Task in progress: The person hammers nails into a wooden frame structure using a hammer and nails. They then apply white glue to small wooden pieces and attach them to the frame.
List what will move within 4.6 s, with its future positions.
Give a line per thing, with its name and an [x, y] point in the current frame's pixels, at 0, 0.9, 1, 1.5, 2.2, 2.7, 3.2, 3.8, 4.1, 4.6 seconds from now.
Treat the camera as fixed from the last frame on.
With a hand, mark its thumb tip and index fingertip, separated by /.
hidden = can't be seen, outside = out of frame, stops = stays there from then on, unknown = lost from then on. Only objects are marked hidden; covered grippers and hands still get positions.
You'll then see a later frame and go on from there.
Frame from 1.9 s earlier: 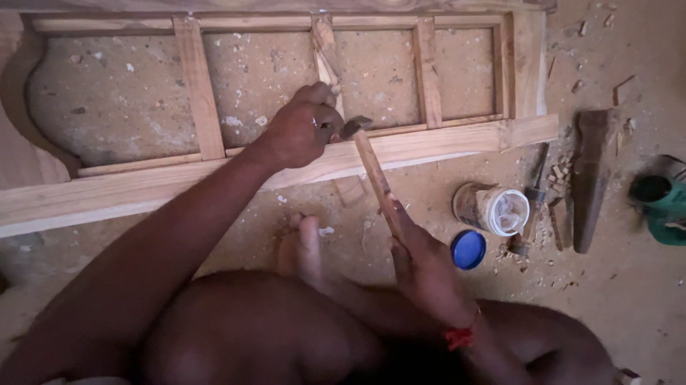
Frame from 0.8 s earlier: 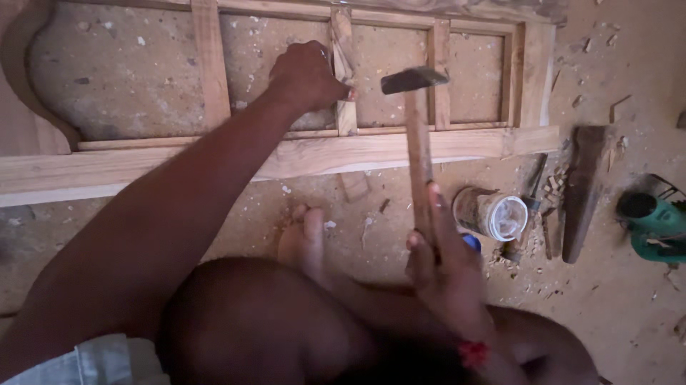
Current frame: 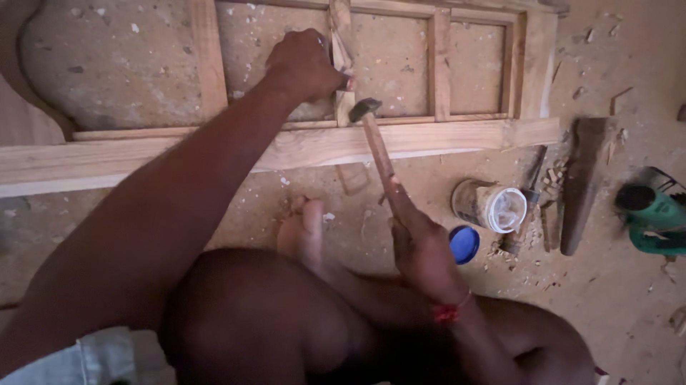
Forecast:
wooden-handled hammer: [384, 166] [405, 168] [390, 158] [380, 170] [371, 297] stops
wooden frame with crossbars: [302, 73] [302, 73] [302, 73] [302, 73] [304, 73] [302, 61] [294, 57] [326, 60] stops
small flat wooden block: [353, 178] [353, 178] [353, 178] [353, 178] [353, 178] [385, 168] [423, 161] [435, 167] stops
left hand: [352, 88]/[318, 61] [352, 86]/[315, 53] [351, 89]/[319, 55] [349, 86]/[315, 62] [328, 154]/[320, 113] [290, 155]/[289, 121] [281, 157]/[280, 122] [394, 198]/[383, 147] [428, 252]/[421, 212] [419, 211]/[419, 191]
right hand: [397, 223]/[407, 184] [396, 227]/[408, 193] [396, 226]/[404, 192] [390, 219]/[394, 183] [399, 263]/[399, 246] [357, 181]/[375, 169] [407, 171]/[424, 165] [502, 210]/[503, 204] [481, 196]/[482, 192] [505, 218]/[509, 210]

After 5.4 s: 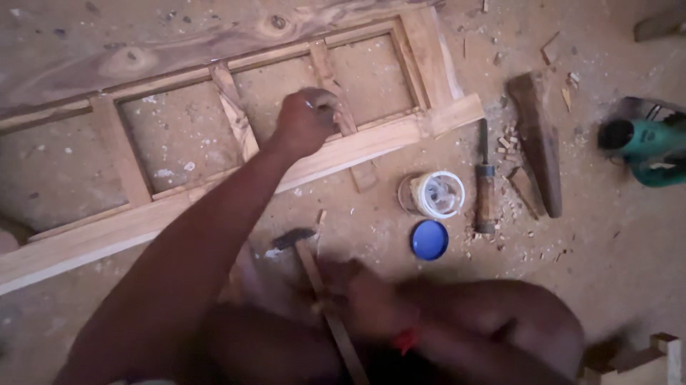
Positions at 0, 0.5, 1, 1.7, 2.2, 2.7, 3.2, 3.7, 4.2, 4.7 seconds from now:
wooden-handled hammer: [323, 297] [410, 231] [392, 177] [382, 172] [385, 159] [393, 155] [394, 151] [404, 137] [377, 149] [371, 155]
left hand: [335, 114]/[340, 105] [355, 133]/[356, 129] [350, 131]/[355, 128] [348, 132]/[358, 125] [351, 133]/[357, 127] [352, 133]/[357, 127] [335, 130]/[348, 110] stops
right hand: [329, 301]/[324, 274] [409, 271]/[407, 229] [402, 229]/[416, 187] [395, 221]/[402, 181] [401, 214]/[404, 172] [412, 213]/[408, 169] [415, 204]/[419, 157] [421, 198]/[426, 150] [409, 200]/[404, 154] [406, 199]/[397, 154]

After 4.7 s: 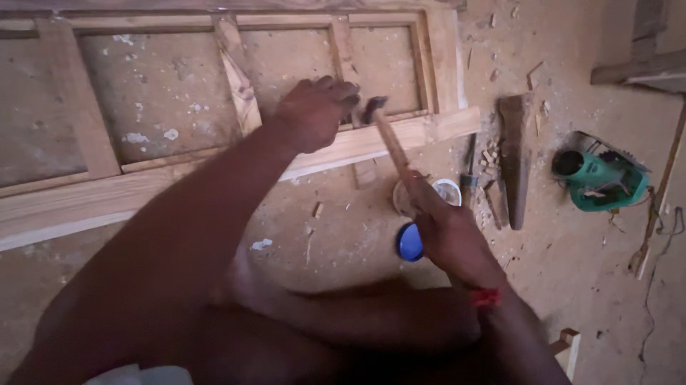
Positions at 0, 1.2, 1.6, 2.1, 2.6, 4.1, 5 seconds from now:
wooden-handled hammer: [399, 160] [384, 150] [386, 154] [392, 150] [429, 148] [408, 155] [350, 265]
wooden frame with crossbars: [223, 88] [223, 88] [223, 88] [223, 88] [223, 88] [223, 88] [233, 100]
left hand: [337, 119]/[352, 103] [333, 125]/[355, 107] [333, 123]/[353, 102] [334, 126]/[354, 108] [335, 126]/[354, 106] [333, 128]/[355, 103] [313, 209]/[303, 161]
right hand: [418, 208]/[418, 161] [402, 209]/[408, 171] [405, 217]/[410, 177] [410, 216]/[418, 172] [416, 210]/[430, 175] [400, 218]/[408, 183] [367, 316]/[371, 282]

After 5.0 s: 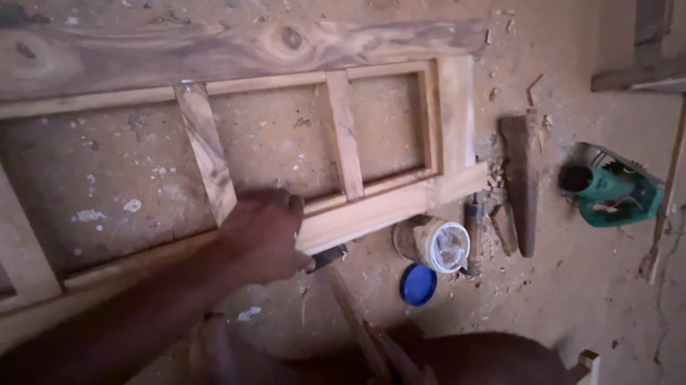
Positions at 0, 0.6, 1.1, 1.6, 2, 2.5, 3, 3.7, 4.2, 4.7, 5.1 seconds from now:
wooden-handled hammer: [352, 315] [351, 316] [354, 361] stops
wooden frame with crossbars: [204, 160] [197, 161] [220, 98] outside outside [241, 37] [281, 82] [272, 88] stops
small flat wooden block: [358, 225] [358, 225] [360, 199] [351, 191] [346, 191] [279, 210] [294, 224] [297, 227] stops
left hand: [307, 265]/[292, 208] [307, 259]/[287, 202] [328, 190]/[323, 104] outside outside [142, 174]/[112, 107] [221, 244]/[218, 201] [338, 298]/[304, 246] [360, 335]/[342, 309] [404, 303]/[402, 279] [349, 240]/[351, 235]
right hand: [373, 370]/[376, 329] [366, 363]/[367, 328] [362, 263]/[370, 224] [347, 235]/[344, 204] [344, 232]/[342, 201] [292, 247]/[300, 212] [285, 235]/[299, 213] [443, 248]/[441, 243] [434, 237]/[433, 231] [445, 289]/[435, 288] [371, 309]/[365, 298]

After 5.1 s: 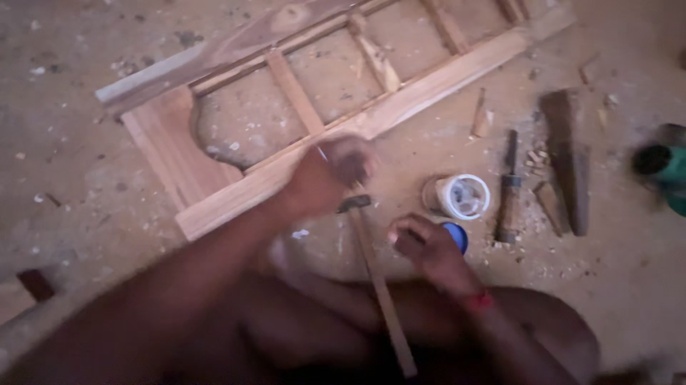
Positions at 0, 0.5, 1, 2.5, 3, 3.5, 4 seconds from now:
wooden-handled hammer: [378, 283] [390, 228] [354, 157] [369, 158] [356, 164] [367, 152] [373, 147]
left hand: [367, 166]/[369, 163] [307, 116]/[310, 108] [306, 122]/[307, 113] [326, 134]/[328, 132] [325, 133]/[330, 131] [312, 120]/[320, 112] [306, 123]/[314, 113]
right hand: [394, 240]/[390, 233] [386, 256]/[394, 218] [370, 194]/[359, 160] [390, 218]/[396, 174] [383, 217]/[383, 176] [391, 214]/[396, 169] [391, 218]/[402, 175]

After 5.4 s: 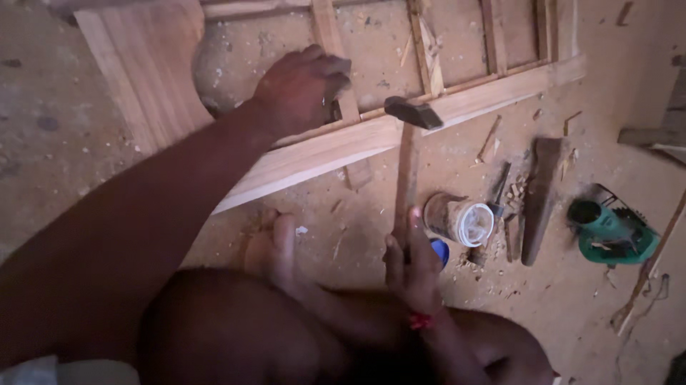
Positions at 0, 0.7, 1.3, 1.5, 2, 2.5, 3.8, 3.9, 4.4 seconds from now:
wooden-handled hammer: [407, 176] [378, 177] [379, 176] [410, 175] [405, 170] [371, 278] [341, 277] stops
wooden frame with crossbars: [354, 62] [354, 62] [354, 62] [354, 62] [354, 62] [366, 53] outside outside outside
small flat wooden block: [358, 174] [358, 174] [358, 174] [358, 174] [358, 174] [358, 174] [366, 177] [372, 181] [386, 197]
left hand: [321, 108]/[340, 86] [327, 100]/[340, 87] [324, 101]/[341, 86] [326, 104]/[342, 86] [329, 106]/[346, 86] [306, 178]/[305, 118] outside outside outside
right hand: [390, 232]/[403, 205] [387, 232]/[398, 205] [387, 230]/[399, 196] [389, 229]/[401, 200] [386, 228]/[394, 197] [382, 313]/[386, 273] [370, 206]/[377, 177] [374, 210]/[382, 184] [358, 230]/[366, 204]

